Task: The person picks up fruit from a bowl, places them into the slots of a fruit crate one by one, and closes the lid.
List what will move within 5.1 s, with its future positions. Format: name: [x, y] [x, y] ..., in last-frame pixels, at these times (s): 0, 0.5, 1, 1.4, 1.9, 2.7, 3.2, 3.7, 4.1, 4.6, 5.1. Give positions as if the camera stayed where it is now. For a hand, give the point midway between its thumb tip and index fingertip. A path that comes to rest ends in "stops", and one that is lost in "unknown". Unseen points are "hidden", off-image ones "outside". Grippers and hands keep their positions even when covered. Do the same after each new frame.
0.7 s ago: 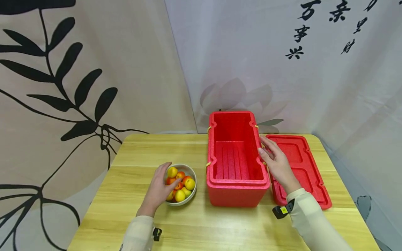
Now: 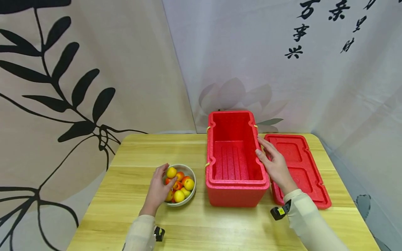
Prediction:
small yellow-orange fruit: [171, 172] [171, 172] [172, 172] [172, 174] [171, 173] [174, 155] [183, 143] [195, 132] [204, 129] [215, 125] [218, 124]
left hand: [169, 171] [168, 172] [170, 171] [171, 172] [169, 171] [172, 154] [181, 142] [192, 132] [200, 127] [212, 125] [216, 125]

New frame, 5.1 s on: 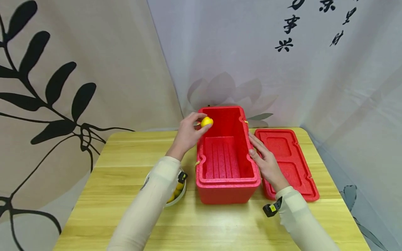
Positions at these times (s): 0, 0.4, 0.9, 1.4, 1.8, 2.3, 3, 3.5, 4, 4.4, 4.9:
small yellow-orange fruit: [207, 123] [212, 123] [215, 123] [222, 141] stops
left hand: [205, 121] [210, 122] [214, 122] [213, 122] [212, 123] [197, 122] [168, 138] [164, 153] [165, 166] [165, 174] [164, 177]

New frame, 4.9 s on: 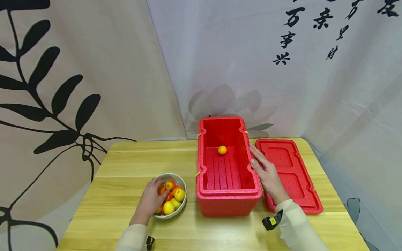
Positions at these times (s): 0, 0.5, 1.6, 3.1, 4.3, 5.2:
small red-orange fruit: [170, 185] [171, 186] [173, 182] [176, 153] [188, 138] [205, 133]
left hand: [164, 187] [167, 187] [168, 182] [172, 156] [182, 140] [198, 134]

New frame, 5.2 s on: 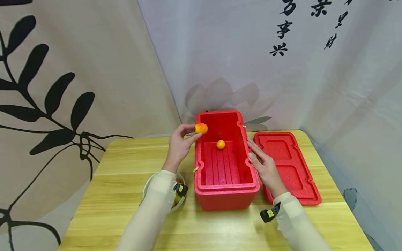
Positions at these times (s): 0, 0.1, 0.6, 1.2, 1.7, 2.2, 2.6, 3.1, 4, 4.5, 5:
small red-orange fruit: [201, 129] [202, 128] [209, 126] [214, 128] [230, 149] stops
left hand: [195, 130] [196, 129] [203, 126] [207, 125] [206, 126] [204, 129] [203, 130] [185, 135] [161, 159] [170, 176] [175, 183]

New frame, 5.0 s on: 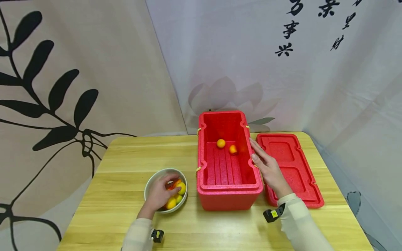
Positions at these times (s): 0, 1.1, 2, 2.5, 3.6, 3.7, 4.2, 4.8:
small bright yellow fruit: [181, 188] [180, 185] [175, 178] [174, 163] [190, 140] [192, 138] [195, 131] [206, 127]
left hand: [177, 182] [178, 184] [172, 178] [170, 162] [186, 139] [188, 137] [190, 129] [203, 124]

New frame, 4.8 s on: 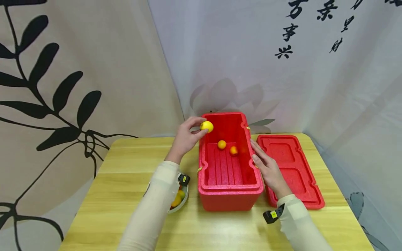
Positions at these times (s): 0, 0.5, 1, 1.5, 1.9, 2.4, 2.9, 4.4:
small bright yellow fruit: [207, 127] [211, 126] [212, 125] [217, 124] [216, 149] stops
left hand: [204, 125] [208, 125] [210, 124] [213, 124] [212, 123] [209, 127] [201, 129] [164, 162]

